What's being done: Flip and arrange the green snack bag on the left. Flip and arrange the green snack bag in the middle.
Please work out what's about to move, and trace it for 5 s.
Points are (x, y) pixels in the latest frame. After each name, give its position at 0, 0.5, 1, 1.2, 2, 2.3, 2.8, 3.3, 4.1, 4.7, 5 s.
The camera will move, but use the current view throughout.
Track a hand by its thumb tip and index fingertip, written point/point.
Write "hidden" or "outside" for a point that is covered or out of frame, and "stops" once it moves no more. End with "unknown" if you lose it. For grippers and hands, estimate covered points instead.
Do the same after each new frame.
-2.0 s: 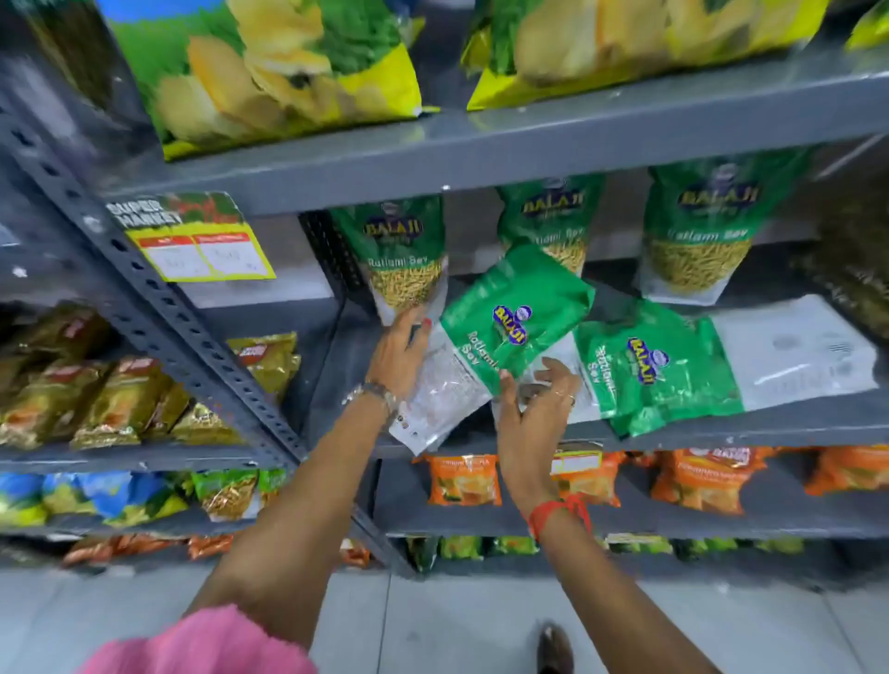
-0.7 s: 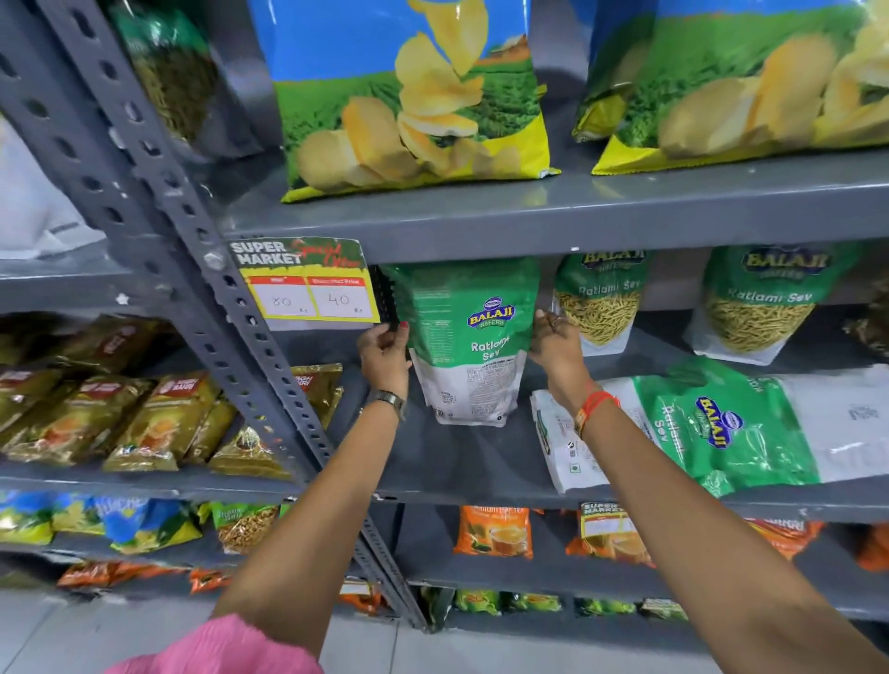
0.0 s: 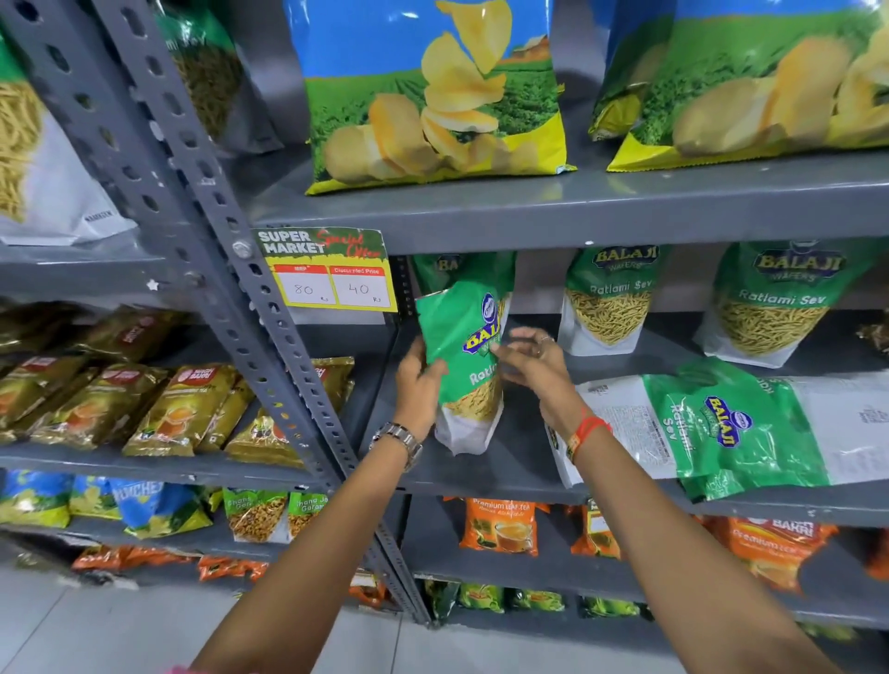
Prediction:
green Balaji Ratlami Sev snack bag: (467, 361) (461, 340) (460, 336) (464, 339) (455, 376) stops
green Balaji Ratlami Sev snack bag: (674, 431) (674, 431) (674, 431) (674, 431) (674, 431) (674, 431) (661, 422) (673, 398) (625, 337) (644, 341) (635, 337)
left hand: (444, 368)/(447, 342) (406, 316)/(423, 313) (401, 310)/(415, 319) (416, 329)/(425, 338) (390, 386)/(396, 375) (625, 429)/(623, 413) (648, 361)/(615, 364) (628, 355)/(628, 361) (560, 337)/(567, 333) (676, 356)/(628, 335) (678, 381)/(623, 335)
right hand: (490, 346)/(508, 334) (490, 324)/(495, 308) (513, 309)/(494, 314) (514, 303)/(491, 322) (599, 409)/(606, 393) (676, 449)/(707, 468) (706, 449)/(714, 462) (720, 409)/(729, 416) (700, 319)/(700, 314) (684, 373)/(697, 330) (653, 372)/(688, 335)

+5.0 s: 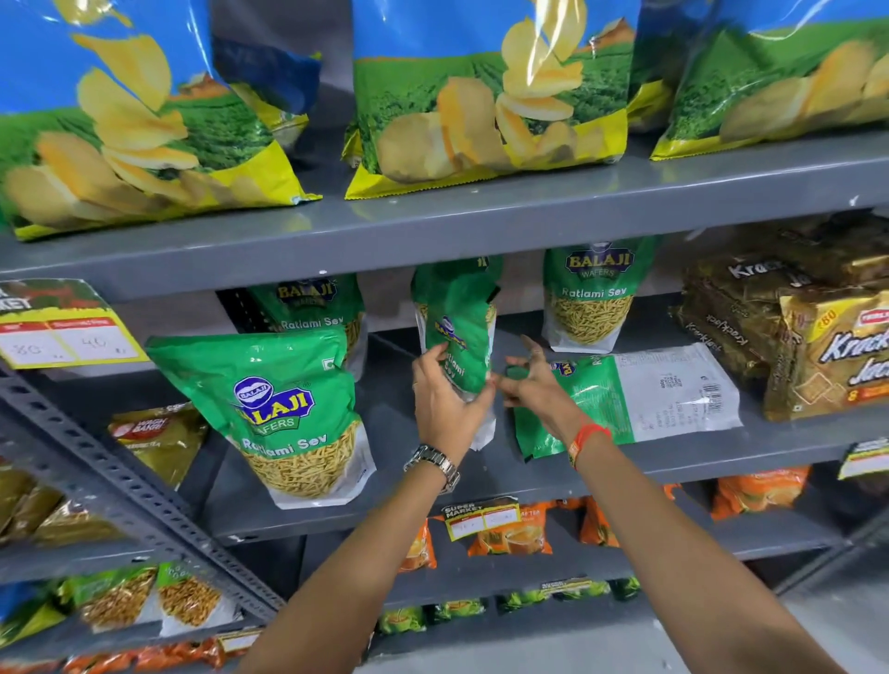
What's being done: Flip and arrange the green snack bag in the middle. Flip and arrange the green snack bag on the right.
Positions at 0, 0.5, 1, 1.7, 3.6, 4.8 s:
green Balaji Ratlami Sev snack bag: (458, 347) (450, 345) (459, 335) (464, 350) (480, 382) (480, 382)
green Balaji Ratlami Sev snack bag: (625, 397) (625, 397) (625, 397) (625, 397) (634, 387) (654, 320)
left hand: (496, 384)/(448, 347) (416, 371)/(418, 347) (407, 336)/(417, 330) (416, 363)/(421, 363) (594, 424)/(599, 424) (723, 347)/(645, 317)
right hand: (483, 377)/(518, 337) (509, 307)/(504, 300) (511, 313)/(511, 314) (524, 331)/(513, 334) (639, 363)/(634, 352) (697, 351)/(689, 342)

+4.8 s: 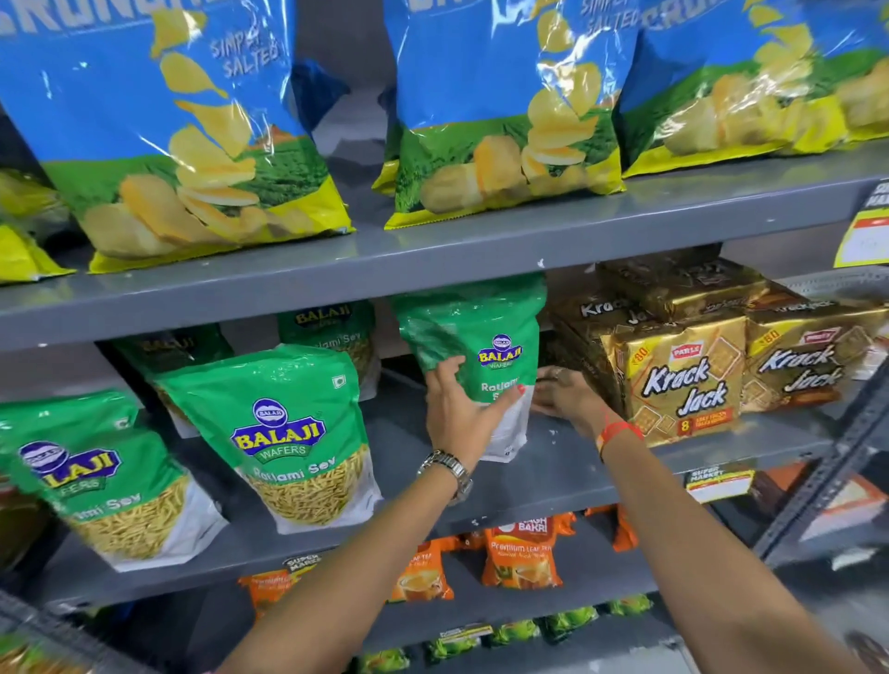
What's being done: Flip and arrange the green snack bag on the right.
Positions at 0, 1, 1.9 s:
left hand: (523, 389)/(465, 362) (429, 367)/(431, 371) (425, 371)/(443, 365)
right hand: (538, 390)/(529, 382) (502, 344)/(492, 337) (531, 351)/(502, 359)

